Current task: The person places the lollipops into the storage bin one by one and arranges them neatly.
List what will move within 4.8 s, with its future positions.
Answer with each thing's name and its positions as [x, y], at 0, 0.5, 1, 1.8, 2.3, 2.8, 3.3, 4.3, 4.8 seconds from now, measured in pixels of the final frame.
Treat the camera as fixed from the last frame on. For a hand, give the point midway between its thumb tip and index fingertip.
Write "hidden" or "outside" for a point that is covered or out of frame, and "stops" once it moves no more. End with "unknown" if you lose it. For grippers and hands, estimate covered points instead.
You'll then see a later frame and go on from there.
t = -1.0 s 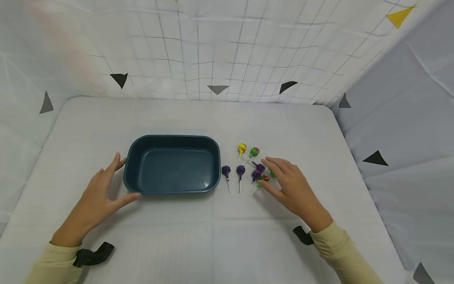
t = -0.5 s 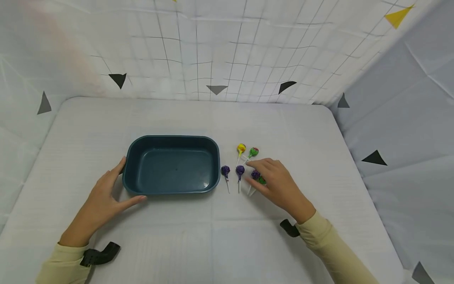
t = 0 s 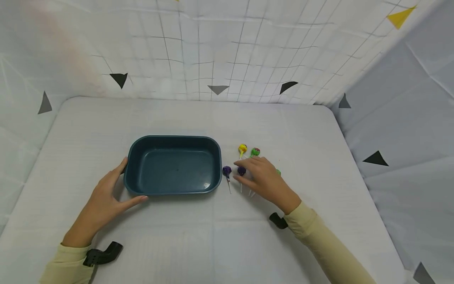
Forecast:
purple lollipop with white stick: [228, 174] [228, 174] [227, 173] [227, 174] [227, 172] [229, 169] [232, 165] [235, 158] [228, 155]
right hand: [239, 172] [232, 171] [230, 172] [231, 172] [232, 171] [235, 167] [238, 164] [239, 156] [233, 153]

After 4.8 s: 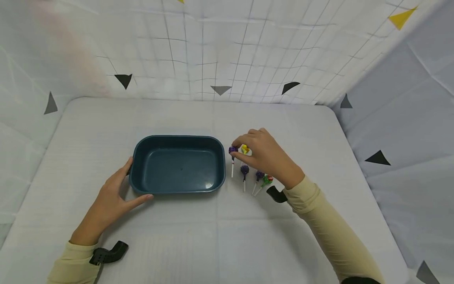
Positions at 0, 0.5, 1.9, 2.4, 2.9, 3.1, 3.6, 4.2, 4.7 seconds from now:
purple lollipop with white stick: [233, 154] [226, 153] [203, 151] [194, 151] [188, 151] [185, 151] [180, 152] [171, 152] [164, 156]
right hand: [237, 153] [230, 152] [207, 151] [198, 150] [192, 151] [189, 151] [184, 151] [175, 152] [168, 156]

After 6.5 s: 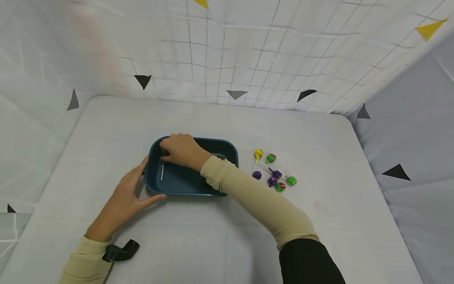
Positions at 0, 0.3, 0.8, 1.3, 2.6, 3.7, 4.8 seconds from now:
right hand: [168, 157] [167, 158] [166, 158] [165, 157] [167, 158] [171, 156] [185, 153]

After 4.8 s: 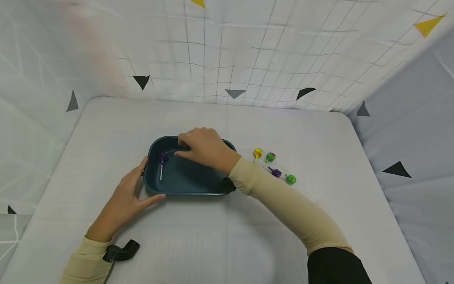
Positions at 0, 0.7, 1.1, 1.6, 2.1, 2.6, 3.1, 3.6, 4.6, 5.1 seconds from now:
right hand: [184, 152] [196, 150] [203, 151] [213, 150] [225, 153] [234, 155] [244, 161] [253, 166] [260, 175] [259, 177]

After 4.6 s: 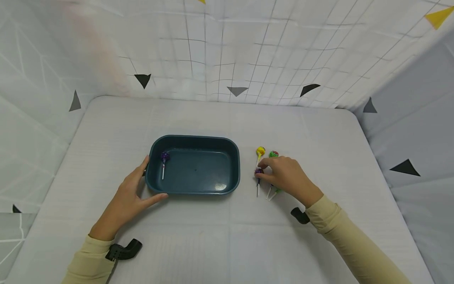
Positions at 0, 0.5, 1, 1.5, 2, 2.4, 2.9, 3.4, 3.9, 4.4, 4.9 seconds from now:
purple lollipop with white stick: [259, 175] [258, 176] [258, 176] [258, 176] [258, 173] [257, 168] [255, 162] [249, 158] [239, 153] [228, 151] [215, 152]
right hand: [263, 174] [262, 176] [262, 175] [262, 175] [263, 172] [261, 167] [258, 159] [252, 156] [242, 153] [231, 150] [218, 150]

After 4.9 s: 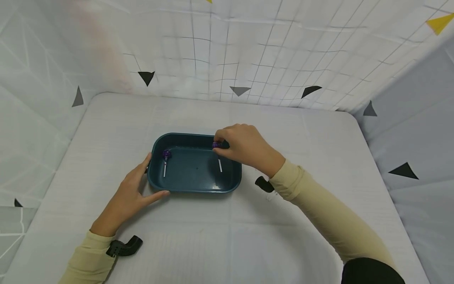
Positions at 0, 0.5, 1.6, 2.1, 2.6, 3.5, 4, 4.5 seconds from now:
purple lollipop with white stick: [218, 150] [208, 149] [188, 147] [180, 151] [176, 155] stops
right hand: [221, 149] [211, 148] [190, 145] [182, 150] [180, 154] stops

